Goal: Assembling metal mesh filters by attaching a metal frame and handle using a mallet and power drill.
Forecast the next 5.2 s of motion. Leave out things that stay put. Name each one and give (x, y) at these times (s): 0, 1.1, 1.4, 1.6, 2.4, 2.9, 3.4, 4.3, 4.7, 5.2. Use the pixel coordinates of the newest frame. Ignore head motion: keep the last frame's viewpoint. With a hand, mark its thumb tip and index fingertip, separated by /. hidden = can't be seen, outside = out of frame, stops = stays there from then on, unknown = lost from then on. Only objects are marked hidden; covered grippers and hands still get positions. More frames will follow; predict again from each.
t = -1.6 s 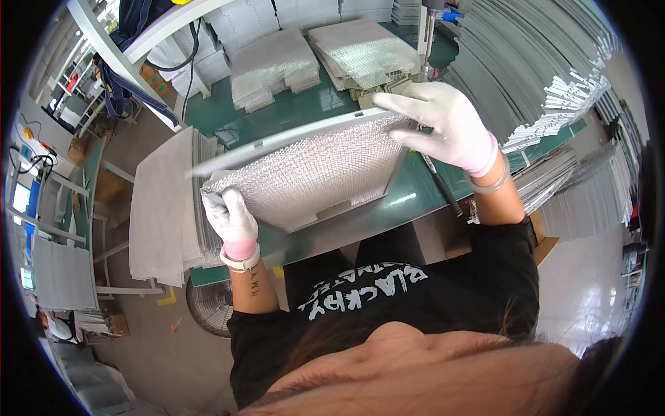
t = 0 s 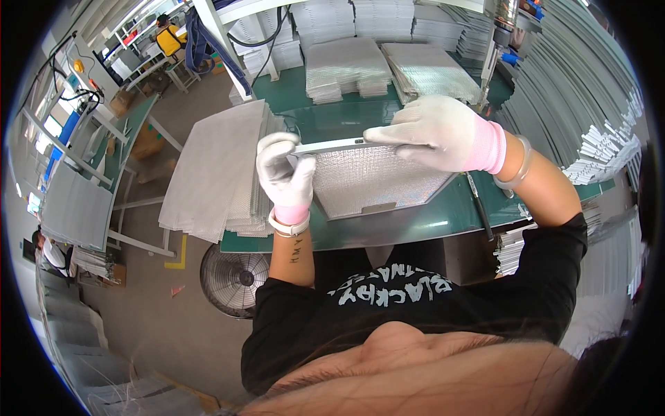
framed metal mesh filter: (374, 179) (332, 148) (324, 145) (320, 146) (327, 150) (334, 154) (342, 147) (332, 146) (334, 147) (346, 151)
mallet with yellow tip: (476, 200) (585, 137) (527, 138) (571, 154) (493, 158) (469, 188) stops
orange power drill with screw feeder: (501, 21) (501, 21) (501, 21) (501, 21) (501, 21) (497, 67) (484, 53) (461, 61) (482, 68) (517, 66)
left hand: (312, 156)/(283, 142) (439, 161)/(437, 122) (430, 163)/(423, 145) (431, 166)/(414, 152) (445, 166)/(428, 151) (444, 157)/(431, 161) (447, 144)/(437, 139) (443, 154)/(443, 139) (442, 154)/(442, 145) (416, 201)/(409, 197)
right hand: (408, 151)/(372, 130) (572, 187)/(583, 141) (526, 187)/(535, 146) (550, 192)/(571, 156) (504, 194)/(502, 157) (503, 34)/(510, 16) outside (462, 27)/(437, 16) (472, 34)/(445, 15) outside

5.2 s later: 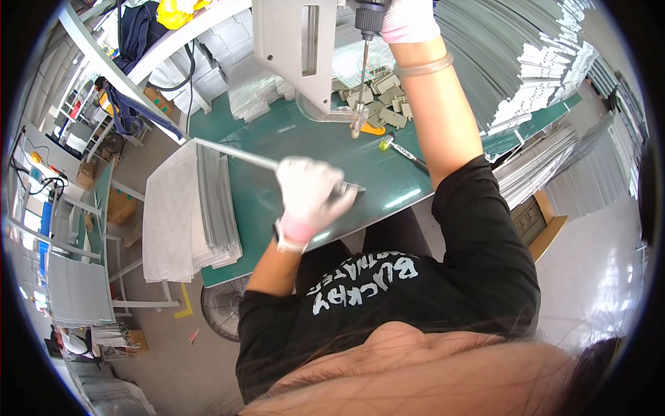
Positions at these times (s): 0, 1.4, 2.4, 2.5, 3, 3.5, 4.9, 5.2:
framed metal mesh filter: (268, 164) (383, 237) (391, 232) (384, 231) (333, 210) (331, 207) (336, 213) (322, 169)
mallet with yellow tip: (407, 156) (407, 156) (407, 156) (407, 156) (407, 156) (362, 128) (272, 180) (266, 173)
orange power drill with screw feeder: (369, 16) (382, 99) (380, 104) (386, 77) (342, 44) stops
left hand: (347, 188)/(337, 188) (368, 230)/(357, 217) (373, 226)/(369, 205) (369, 217)/(356, 206) (296, 170)/(287, 157) (295, 279)/(286, 267) (324, 284)/(326, 275) (315, 274)/(316, 255)
right hand: outside (417, 62)/(394, 50) (381, 76)/(344, 66) (378, 30)/(357, 25) (418, 73)/(417, 55) (384, 149)/(375, 130) (310, 185)/(289, 177) (316, 185)/(295, 166)

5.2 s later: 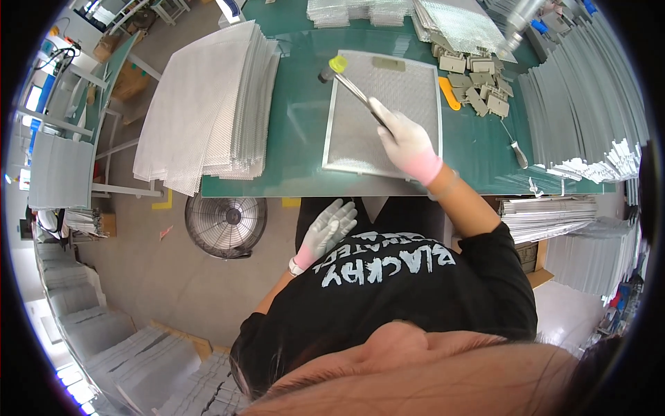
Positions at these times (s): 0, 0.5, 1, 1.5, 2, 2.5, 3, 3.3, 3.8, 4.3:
framed metal mesh filter: (380, 112) (380, 112) (380, 112) (372, 152) (374, 146) (540, 226) hidden hidden hidden hidden
mallet with yellow tip: (362, 96) (357, 166) (467, 197) (503, 157) (551, 190) stops
left hand: (335, 221)/(340, 199) (326, 206)/(335, 198) (332, 158)/(337, 144) (364, 214)/(361, 212) (363, 191)/(367, 186) (430, 177)/(436, 154) (316, 139)/(295, 109) (243, 128)/(213, 113) (346, 104)/(332, 67) (371, 136)/(357, 94)
right hand: (384, 129)/(373, 99) (388, 181)/(367, 163) (470, 227)/(472, 202) (491, 177)/(500, 156) (470, 168)/(469, 148) (551, 313)/(568, 304) unknown

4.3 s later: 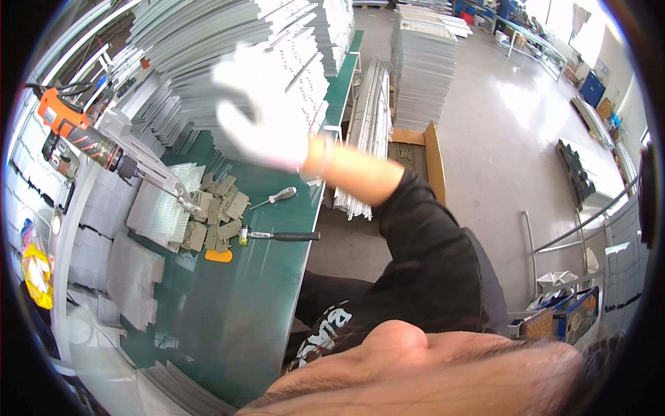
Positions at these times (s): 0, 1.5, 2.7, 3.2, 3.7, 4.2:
notched metal mesh sheet: (133, 279) (122, 281) (131, 307) (196, 332) stops
left hand: (229, 349)/(196, 349) (132, 304)/(126, 315) (157, 342)/(132, 344) (245, 355)/(221, 355) stops
right hand: (224, 114)/(216, 80) (141, 265)/(144, 246) (181, 276)/(152, 253) (267, 305)/(247, 286) stops

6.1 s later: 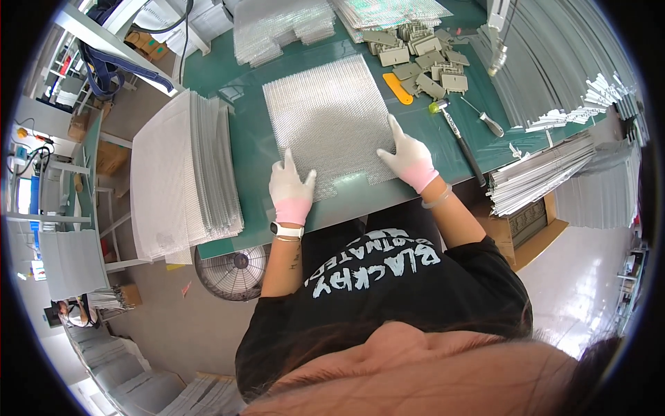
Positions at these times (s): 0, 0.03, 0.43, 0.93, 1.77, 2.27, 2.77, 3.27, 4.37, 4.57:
notched metal mesh sheet: (330, 123) (331, 125) (332, 124) (338, 140) (336, 156) (339, 159) (337, 161) (338, 160) (355, 165) (349, 137)
gray plastic handle: hidden hidden hidden hidden (366, 226) (364, 235) (362, 235) (363, 230) (399, 220) (368, 192)
left hand: (313, 172)/(286, 150) (313, 173)/(286, 150) (314, 173)/(288, 148) (317, 189)/(309, 159) (331, 224)/(343, 220) (337, 229)/(349, 229) (352, 226)/(360, 226) (358, 269)/(361, 253) (383, 198)/(389, 175) (364, 175)/(371, 155)
right hand: (383, 152)/(393, 115) (382, 153)/(392, 117) (382, 153)/(390, 124) (429, 92)/(437, 78) (365, 224)/(365, 221) (367, 225)/(362, 225) (381, 208)/(377, 214) (371, 223)/(365, 228) (384, 216)/(379, 216) (438, 201)/(435, 193)

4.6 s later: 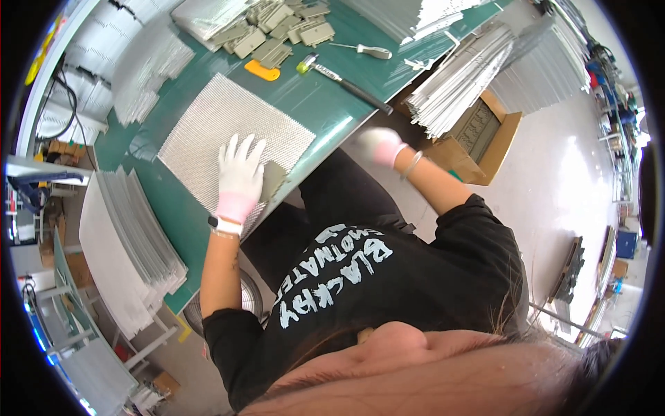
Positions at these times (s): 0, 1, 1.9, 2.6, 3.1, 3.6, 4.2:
notched metal mesh sheet: (234, 140) (229, 149) (234, 166) (192, 137) (194, 148) (199, 151) (163, 133)
gray plastic handle: (271, 180) (271, 180) (262, 209) (215, 171) (223, 174) (229, 178) (244, 191)
long metal frame strip: hidden (319, 227) (306, 162) (294, 157) (298, 150) (298, 147) (332, 153)
left hand: (265, 168)/(263, 146) (140, 324)/(161, 297) (290, 186)/(300, 173) (248, 133)/(244, 130) (260, 131)/(259, 127) (185, 217)/(178, 204) (201, 251)/(158, 233)
right hand: (363, 154)/(357, 148) (452, 104)/(433, 99) (305, 168)/(294, 141) (298, 162)/(285, 141) (266, 131)/(257, 120) (254, 129)/(258, 129) (296, 125)/(285, 119)

